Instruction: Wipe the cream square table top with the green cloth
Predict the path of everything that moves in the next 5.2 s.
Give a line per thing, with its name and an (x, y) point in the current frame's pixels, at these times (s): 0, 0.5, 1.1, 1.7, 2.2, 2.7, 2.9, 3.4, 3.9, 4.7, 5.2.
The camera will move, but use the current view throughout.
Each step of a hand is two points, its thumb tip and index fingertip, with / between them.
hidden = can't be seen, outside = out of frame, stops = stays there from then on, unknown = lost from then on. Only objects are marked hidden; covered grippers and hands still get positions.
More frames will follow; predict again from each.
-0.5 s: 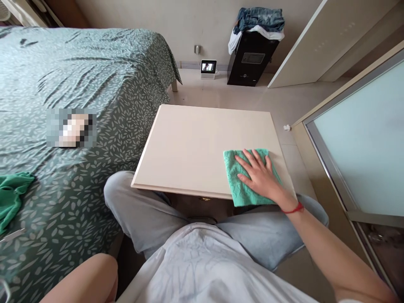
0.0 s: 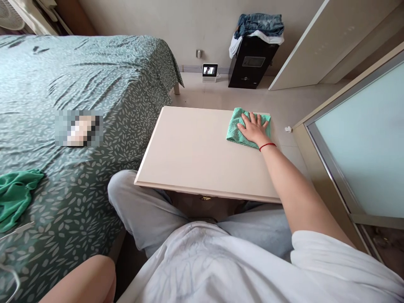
mint green folded cloth: (249, 128) (254, 185) (251, 129) (263, 173) (257, 121) (271, 188) (266, 180) (246, 121) (245, 179) (227, 128) (220, 167)
right hand: (237, 123)/(241, 114) (240, 183)/(233, 166) (237, 127)/(240, 117) (250, 169)/(245, 153) (247, 117)/(251, 109) (256, 183)/(254, 162) (251, 173)/(250, 157) (233, 117)/(238, 108) (224, 178)/(227, 158) (212, 127)/(219, 115) (201, 168)/(205, 148)

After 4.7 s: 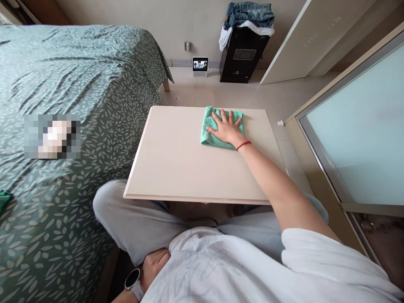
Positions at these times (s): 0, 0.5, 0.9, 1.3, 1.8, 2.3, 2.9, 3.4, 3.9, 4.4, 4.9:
mint green folded cloth: (222, 127) (218, 171) (205, 121) (202, 147) (188, 136) (188, 133) (177, 132) (172, 141) (154, 158) (159, 124) (162, 186)
right hand: (206, 127)/(213, 113) (197, 172)/(200, 151) (188, 118)/(198, 107) (184, 151)/(189, 132) (172, 137)/(177, 122) (171, 134)/(178, 119) (159, 132)/(166, 118) (155, 147)/(157, 129) (145, 162)/(134, 156) (145, 126)/(144, 118) (152, 199)/(134, 194)

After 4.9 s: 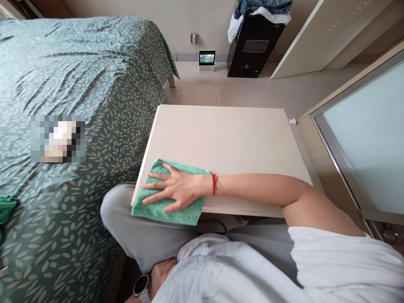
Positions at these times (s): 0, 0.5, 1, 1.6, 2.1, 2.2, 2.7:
mint green folded cloth: (170, 192) (171, 118) (186, 192) (189, 118) (207, 192) (206, 186) (210, 122)
right hand: (161, 206)/(142, 200) (158, 115)/(159, 104) (176, 207)/(157, 195) (178, 119)/(177, 106) (190, 198)/(183, 175) (192, 183)/(185, 164) (199, 119)/(201, 107)

